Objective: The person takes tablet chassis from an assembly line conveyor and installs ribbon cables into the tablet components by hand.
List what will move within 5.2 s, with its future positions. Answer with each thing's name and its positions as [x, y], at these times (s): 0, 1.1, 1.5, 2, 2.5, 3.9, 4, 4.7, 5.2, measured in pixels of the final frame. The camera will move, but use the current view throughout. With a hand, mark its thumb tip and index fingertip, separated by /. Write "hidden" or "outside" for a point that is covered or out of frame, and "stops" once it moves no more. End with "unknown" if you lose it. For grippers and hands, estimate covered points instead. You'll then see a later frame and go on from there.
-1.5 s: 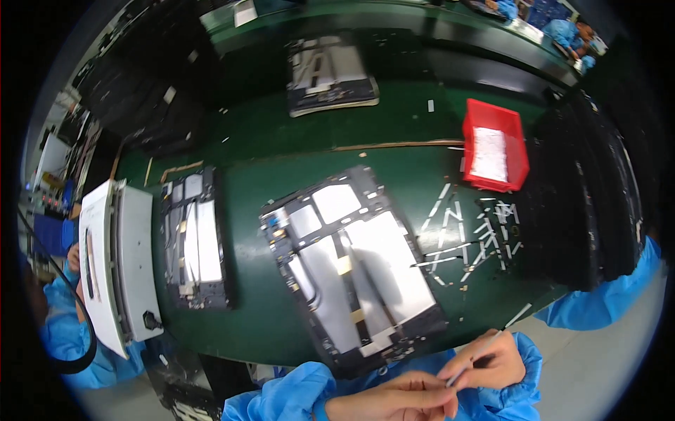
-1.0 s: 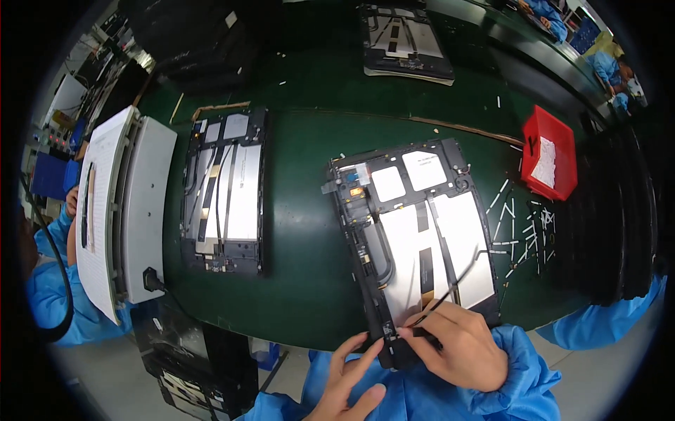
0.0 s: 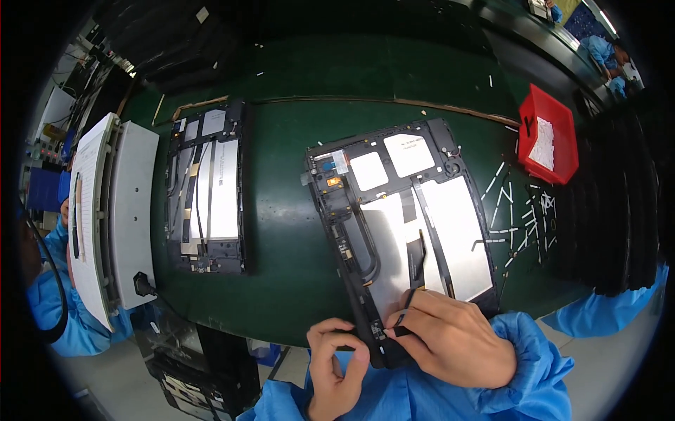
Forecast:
thin black ribbon cable: [413, 282] [376, 359] [417, 385] [346, 356] [346, 329] [393, 292] [393, 291] [391, 287] [390, 266]
left hand: [366, 347]/[365, 339] [377, 376]/[369, 361] [404, 368]/[417, 355] [381, 324]/[380, 316] [389, 317]/[383, 310] [391, 275]/[396, 266] [390, 276]/[396, 268] [389, 277]/[393, 268] [388, 348]/[385, 290]
right hand: [404, 338]/[403, 325] [386, 373]/[386, 358] [460, 376]/[441, 368] [459, 312]/[457, 283] [415, 340]/[400, 329] [413, 346]/[395, 334] [412, 347]/[395, 335] [414, 346]/[405, 331] [419, 350]/[411, 329]

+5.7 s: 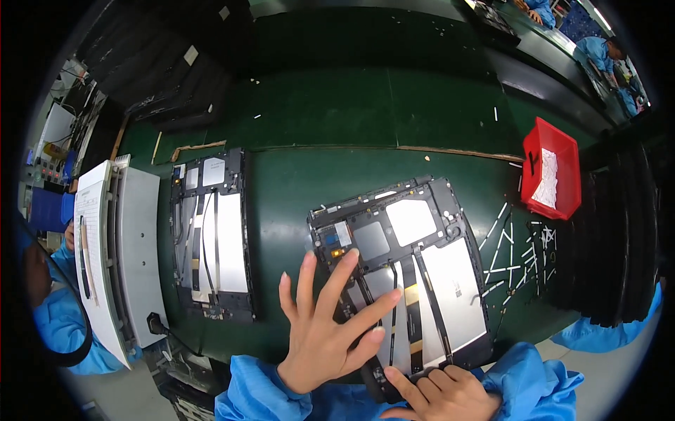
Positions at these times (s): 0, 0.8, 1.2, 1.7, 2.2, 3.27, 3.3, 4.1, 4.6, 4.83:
black tablet chassis with silver panels: [403, 284] [381, 205] [393, 59] [404, 62] stops
thin black ribbon cable: hidden hidden [467, 272] [462, 264] [441, 352] [437, 319] [437, 318] [429, 309] [390, 303] [385, 301]
left hand: [386, 328]/[383, 299] [285, 299]/[264, 223] [355, 61]/[344, 52] [437, 308]/[436, 265] [398, 383]/[392, 372] [385, 413]/[380, 378] [386, 411]/[380, 383] [368, 394]/[384, 373] [377, 361]/[367, 359] [373, 363]/[366, 362]
right hand: [396, 409]/[397, 370] [495, 325]/[512, 298] [485, 308]/[496, 282] [487, 296]/[488, 286] [413, 412]/[420, 371] [400, 360]/[403, 351] [401, 361]/[403, 353] [404, 359]/[404, 346] [402, 363]/[397, 350] [400, 363]/[396, 349]

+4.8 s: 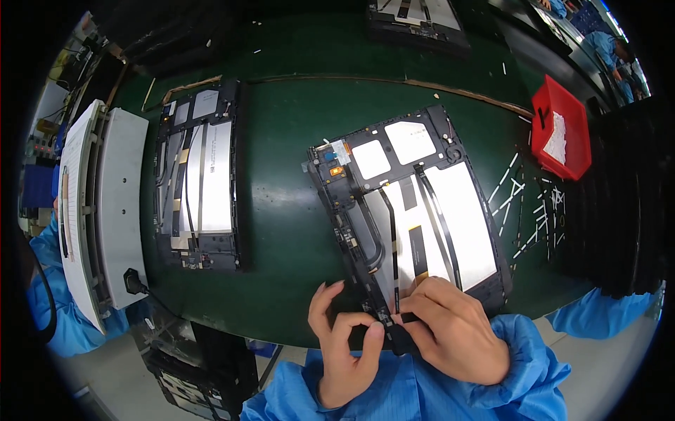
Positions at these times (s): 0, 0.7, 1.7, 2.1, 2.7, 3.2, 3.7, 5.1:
black tablet chassis with silver panels: [407, 221] [407, 221] [407, 221] [407, 221] [407, 221] [407, 221] [407, 221] [440, 40]
thin black ribbon cable: [394, 247] [360, 368] [385, 341] [383, 308] [381, 288] [398, 281] [397, 243] [389, 31]
left hand: [377, 326]/[368, 324] [373, 329]/[364, 324] [387, 320]/[382, 314] [396, 293]/[391, 282] [393, 288]/[389, 282] [401, 265]/[396, 261] [402, 273]/[396, 250] [358, 48]/[336, 21]
right hand: [409, 325]/[406, 307] [387, 345]/[387, 329] [589, 157]/[590, 139] [437, 338]/[427, 316] [423, 329]/[406, 314] [420, 334]/[405, 319] [417, 333]/[403, 320] [518, 265]/[536, 221]

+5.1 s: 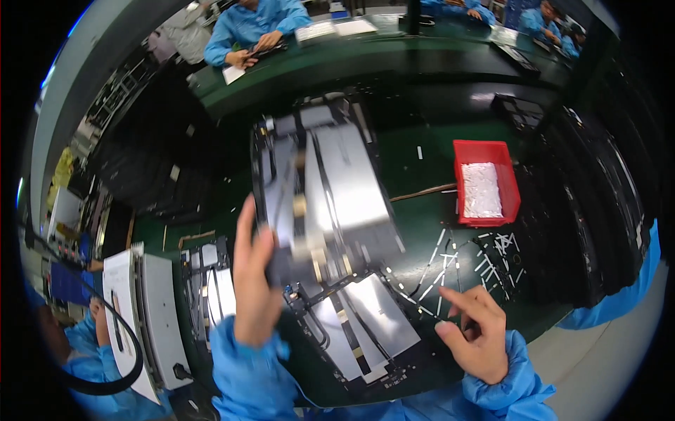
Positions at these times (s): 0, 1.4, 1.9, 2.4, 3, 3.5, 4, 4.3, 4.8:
black tablet chassis with silver panels: [322, 189] [326, 126] [326, 126] [326, 126] [326, 126] [326, 126] [326, 126] hidden hidden
thin black ribbon cable: hidden [433, 264] [453, 291] [415, 323] [394, 333] [371, 342] [360, 333] [342, 335] [333, 379]
left hand: [267, 230]/[258, 198] [409, 370]/[414, 351] [428, 354]/[438, 339] [440, 368]/[445, 358] [351, 407]/[339, 381] [339, 405]/[344, 392] [342, 379]/[331, 368] stops
right hand: [435, 329]/[444, 291] [415, 304]/[434, 296] [465, 326]/[463, 333] [450, 374]/[451, 365] [379, 377]/[379, 374] [359, 381]/[360, 376] [361, 380]/[358, 370] [360, 379]/[355, 371] [347, 389]/[342, 385]

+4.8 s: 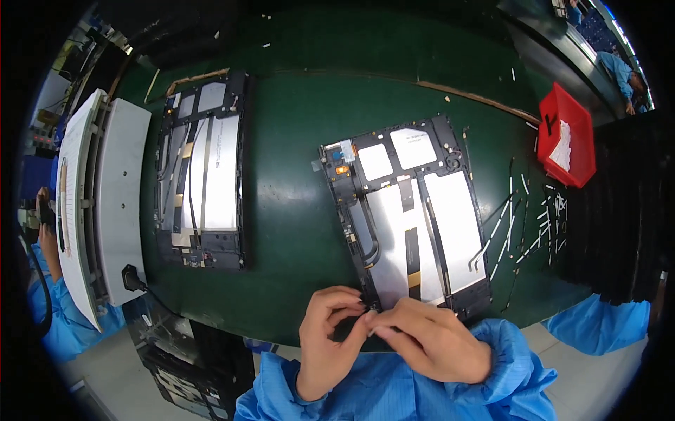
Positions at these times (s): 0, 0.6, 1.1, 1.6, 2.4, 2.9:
thin black ribbon cable: [373, 316] [388, 334] [410, 352] [380, 303] [394, 280] [391, 275]
left hand: [369, 313]/[358, 298] [378, 341]/[382, 324] [392, 333]/[409, 325] [388, 287]/[387, 279] [399, 262]/[400, 253] [395, 252]/[392, 246]
right hand: [385, 332]/[380, 325] [405, 340]/[393, 322] [589, 172]/[590, 162] [413, 330]/[402, 316] stops

